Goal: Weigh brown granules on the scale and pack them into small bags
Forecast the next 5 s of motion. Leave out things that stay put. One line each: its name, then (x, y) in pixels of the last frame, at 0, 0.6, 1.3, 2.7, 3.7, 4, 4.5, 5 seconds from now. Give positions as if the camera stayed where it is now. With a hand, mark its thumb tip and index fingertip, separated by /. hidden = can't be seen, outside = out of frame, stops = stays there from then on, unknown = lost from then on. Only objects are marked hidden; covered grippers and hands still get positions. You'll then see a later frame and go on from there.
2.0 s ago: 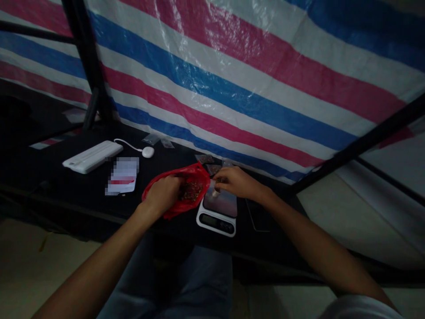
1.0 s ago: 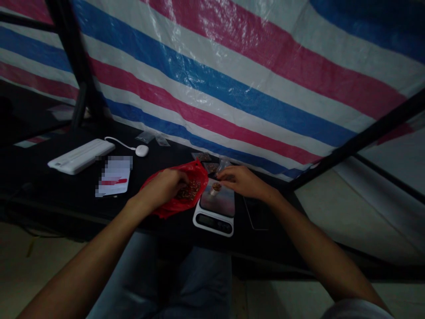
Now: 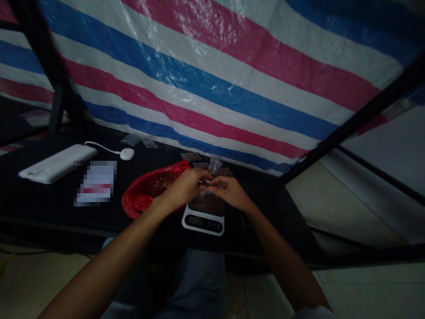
small clear zip bag: (215, 165) (215, 165) (215, 167) (202, 172) (177, 185) (185, 181) (185, 183) (181, 183)
portion of brown granules: (204, 186) (204, 186) (204, 186) hidden (207, 186) (197, 176) (189, 180) (179, 186)
left hand: (208, 187)/(214, 182) (206, 188)/(212, 180) (196, 179)/(203, 172) (215, 182)/(203, 154) (185, 191)/(185, 172) (188, 189)/(184, 167) (188, 190)/(185, 169) (188, 189)/(186, 179)
right hand: (208, 188)/(208, 187) (207, 188)/(208, 187) (221, 165)/(221, 161) (208, 169)/(209, 169) (203, 192)/(202, 184) (200, 185)/(195, 176) (192, 185)/(186, 183) (185, 183)/(177, 178)

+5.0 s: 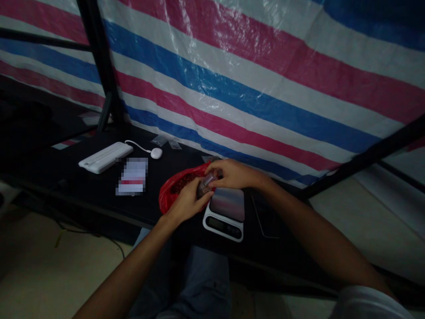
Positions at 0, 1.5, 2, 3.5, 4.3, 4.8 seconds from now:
small clear zip bag: (207, 184) (199, 192) (201, 194) (205, 199) (209, 207) (210, 222)
portion of brown granules: (205, 187) (198, 196) (199, 197) (205, 203) (208, 210) (210, 223)
left hand: (212, 192)/(209, 181) (207, 196)/(200, 187) (210, 199)/(203, 189) (203, 184)/(203, 190) (208, 193)/(207, 199) (214, 211)/(215, 219)
right hand: (211, 185)/(203, 180) (210, 289)/(210, 293) (213, 281)/(207, 281) (217, 194)/(216, 197) (225, 204)/(224, 209) (219, 217)/(218, 221)

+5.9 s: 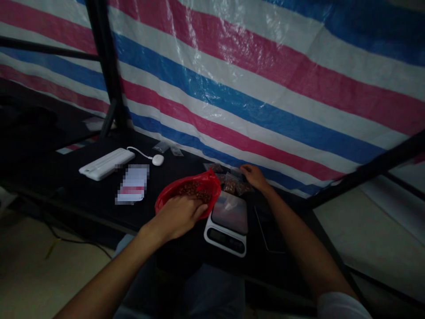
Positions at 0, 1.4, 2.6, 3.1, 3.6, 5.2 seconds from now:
red plastic bag of granules: (188, 194) (186, 199) (182, 199) (190, 197) (191, 197) (184, 204)
small clear zip bag: (244, 181) (248, 191) stops
left hand: (205, 204)/(201, 212) (186, 202)/(192, 195) (191, 200)/(193, 197) (193, 195)/(198, 196) (191, 191)/(197, 191) (179, 204)/(184, 208)
right hand: (240, 169)/(237, 169) (191, 208)/(188, 197) (200, 193)/(197, 196) (237, 199)/(234, 202) (233, 203)/(234, 203) (191, 201)/(187, 199)

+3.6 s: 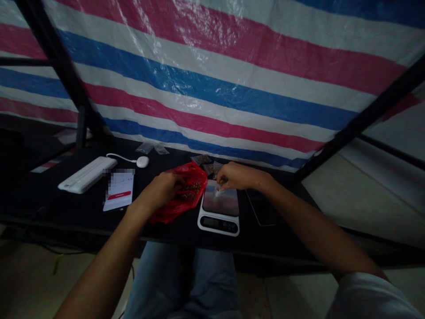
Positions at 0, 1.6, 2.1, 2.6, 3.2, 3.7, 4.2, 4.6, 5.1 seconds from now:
red plastic bag of granules: (179, 192) (169, 200) (170, 198) (175, 197) (175, 197) (166, 196) (166, 196) (166, 196) (170, 199)
left hand: (178, 187)/(186, 186) (167, 202)/(173, 204) (178, 197)/(185, 194) (176, 193)/(182, 195) (180, 192)/(185, 196) (219, 184)/(223, 189) (215, 183)/(222, 188) (212, 182)/(215, 185) (178, 172)/(180, 167)
right hand: (221, 191)/(221, 191) (180, 196)/(177, 196) (185, 191)/(182, 194) (217, 182)/(213, 184) (219, 192)/(215, 191) (232, 181)/(226, 180) (222, 202)/(219, 203) (222, 193)/(218, 192) (215, 190)/(205, 189)

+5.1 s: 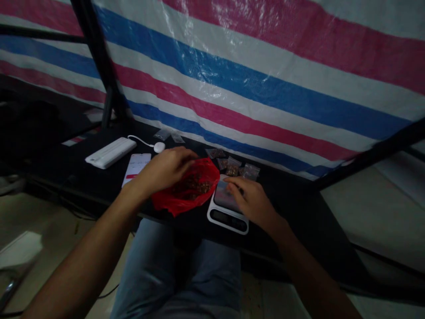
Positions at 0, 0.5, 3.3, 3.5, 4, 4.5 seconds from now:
left hand: (195, 161)/(197, 156) (180, 160)/(185, 164) unknown
right hand: (230, 185)/(220, 182) (199, 187)/(194, 185) (234, 187)/(230, 185) (235, 184)/(230, 185) (233, 185)/(229, 185) (226, 178)/(225, 184)

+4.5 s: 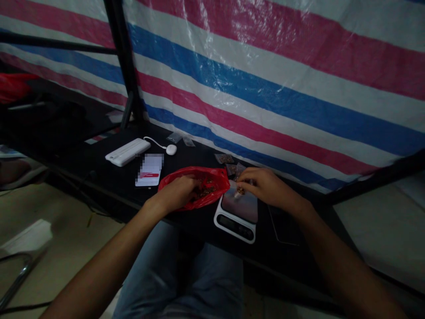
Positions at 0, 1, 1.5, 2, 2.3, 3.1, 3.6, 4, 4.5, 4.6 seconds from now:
left hand: (195, 193)/(200, 195) (189, 197)/(195, 201) (200, 194)/(203, 195) (199, 187)/(202, 192) (202, 189)/(204, 193) (211, 193)/(214, 196) (224, 196)/(226, 199) (228, 198)/(228, 201) (239, 185)/(242, 188) (239, 186)/(242, 187)
right hand: (236, 184)/(234, 190) (207, 191)/(202, 192) (213, 188)/(208, 193) (230, 183)/(224, 184) (244, 188)/(239, 192) (243, 189)/(238, 190) (247, 185)/(242, 185) (245, 200)/(242, 202) (250, 187)/(247, 188) (248, 186)/(244, 188)

